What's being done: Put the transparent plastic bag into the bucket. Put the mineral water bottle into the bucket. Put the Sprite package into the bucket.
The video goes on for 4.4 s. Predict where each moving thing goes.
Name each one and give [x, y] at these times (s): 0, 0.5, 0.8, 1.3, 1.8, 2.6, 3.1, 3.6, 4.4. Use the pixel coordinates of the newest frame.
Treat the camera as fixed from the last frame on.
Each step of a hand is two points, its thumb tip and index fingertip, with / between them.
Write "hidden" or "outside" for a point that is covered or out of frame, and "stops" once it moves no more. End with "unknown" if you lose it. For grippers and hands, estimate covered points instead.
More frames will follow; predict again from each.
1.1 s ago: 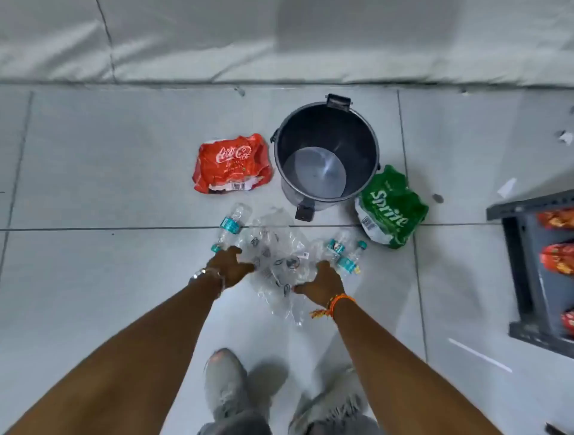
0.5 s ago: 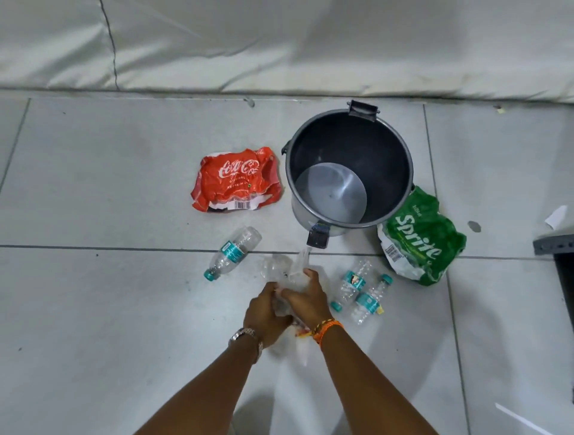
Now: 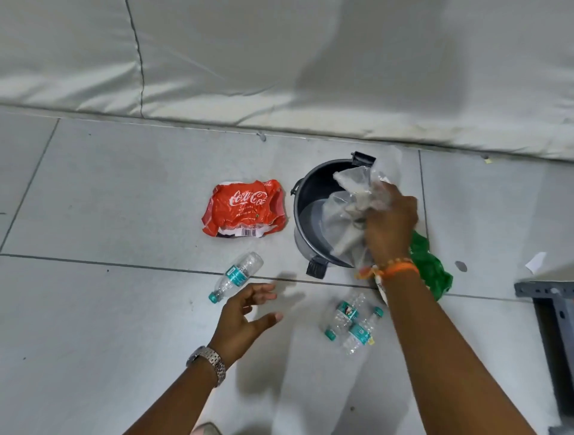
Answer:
transparent plastic bag: [356, 211] [336, 217] [336, 217] [336, 217] [336, 217] [336, 217] [336, 217] [336, 217] hidden
small water bottle with teal label: [344, 313] [344, 313] [343, 314] [369, 305] [358, 233] [358, 233] [358, 233] [358, 233] hidden
small water bottle with teal label: [361, 332] [361, 332] [361, 332] [361, 332] [361, 332] [429, 282] [342, 210] stops
green Sprite package: [427, 267] [427, 267] [427, 267] [427, 267] [427, 267] [427, 267] [427, 267] [419, 265] [344, 203]
left hand: [283, 318]/[273, 292] [257, 360]/[256, 339] [270, 290]/[269, 281] [301, 234]/[296, 229] [304, 235]/[302, 228] [303, 236]/[302, 229] [302, 236]/[301, 228] [286, 263]/[288, 262] [280, 322]/[283, 319]
right hand: [380, 208]/[375, 181] [384, 198]/[378, 191] [336, 306]/[362, 309] [363, 296]/[379, 295] [381, 217]/[397, 206] [408, 270]/[442, 283] [374, 202]/[396, 194] [369, 264]/[398, 248] [306, 218]/[324, 214]

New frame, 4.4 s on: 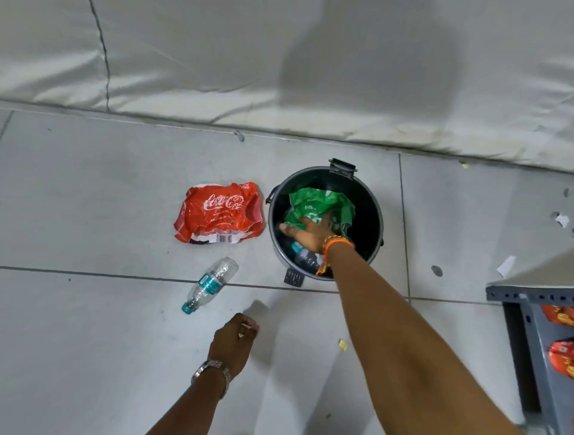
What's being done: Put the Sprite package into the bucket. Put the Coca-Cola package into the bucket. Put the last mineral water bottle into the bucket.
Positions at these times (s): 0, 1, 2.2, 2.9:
green Sprite package: [320, 212] [342, 239] stops
red Coca-Cola package: [220, 213] [192, 203] [317, 215] [317, 215]
small water bottle with teal label: [211, 284] [211, 284] [200, 290] [307, 213]
left hand: [253, 334]/[256, 332] [235, 322]/[230, 322] [203, 387]/[198, 370] [247, 255]/[250, 250]
right hand: [281, 227]/[301, 221] [191, 193]/[192, 189] [210, 292]/[196, 273] [297, 226]/[323, 208]

